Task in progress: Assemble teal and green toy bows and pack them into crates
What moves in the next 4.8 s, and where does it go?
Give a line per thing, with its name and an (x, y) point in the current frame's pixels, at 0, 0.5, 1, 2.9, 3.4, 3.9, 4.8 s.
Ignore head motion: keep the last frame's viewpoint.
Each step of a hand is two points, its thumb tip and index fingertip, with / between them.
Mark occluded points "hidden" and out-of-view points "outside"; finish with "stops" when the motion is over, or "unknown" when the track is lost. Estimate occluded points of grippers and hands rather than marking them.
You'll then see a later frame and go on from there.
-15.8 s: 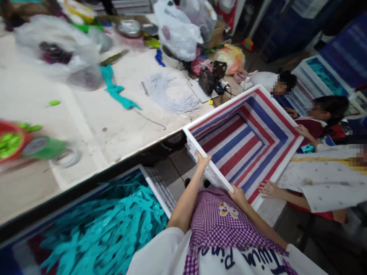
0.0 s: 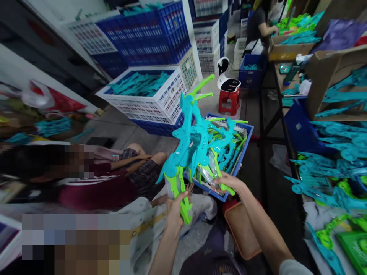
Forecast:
bunch of teal and green toy bows: (194, 149) (163, 227) hidden outside outside outside outside
left hand: (189, 192)/(184, 193) outside unknown
right hand: (213, 184)/(214, 184) outside unknown

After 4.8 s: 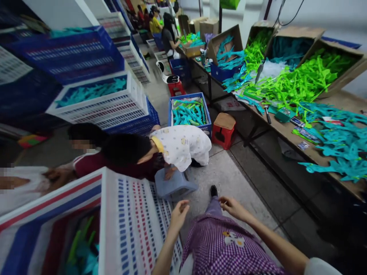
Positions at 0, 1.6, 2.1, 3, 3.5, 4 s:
bunch of teal and green toy bows: hidden (188, 116) (188, 116) (187, 115) (186, 114) (186, 108)
left hand: (189, 205)/(189, 202) (188, 122)/(187, 125) (186, 130)/(186, 131) (185, 128)/(185, 130) (186, 126)/(184, 128) (189, 118)/(189, 120)
right hand: (221, 203)/(217, 201) (199, 121)/(200, 122) unknown

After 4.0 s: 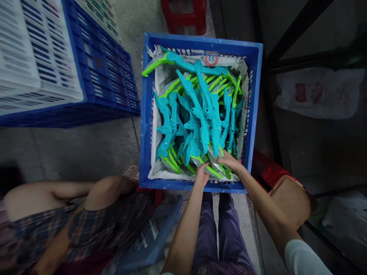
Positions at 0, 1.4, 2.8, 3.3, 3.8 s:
bunch of teal and green toy bows: (205, 120) (233, 141) hidden hidden hidden
left hand: (208, 161)/(206, 159) (256, 220)/(232, 200) unknown
right hand: (216, 160)/(214, 156) (274, 246)/(262, 215) unknown

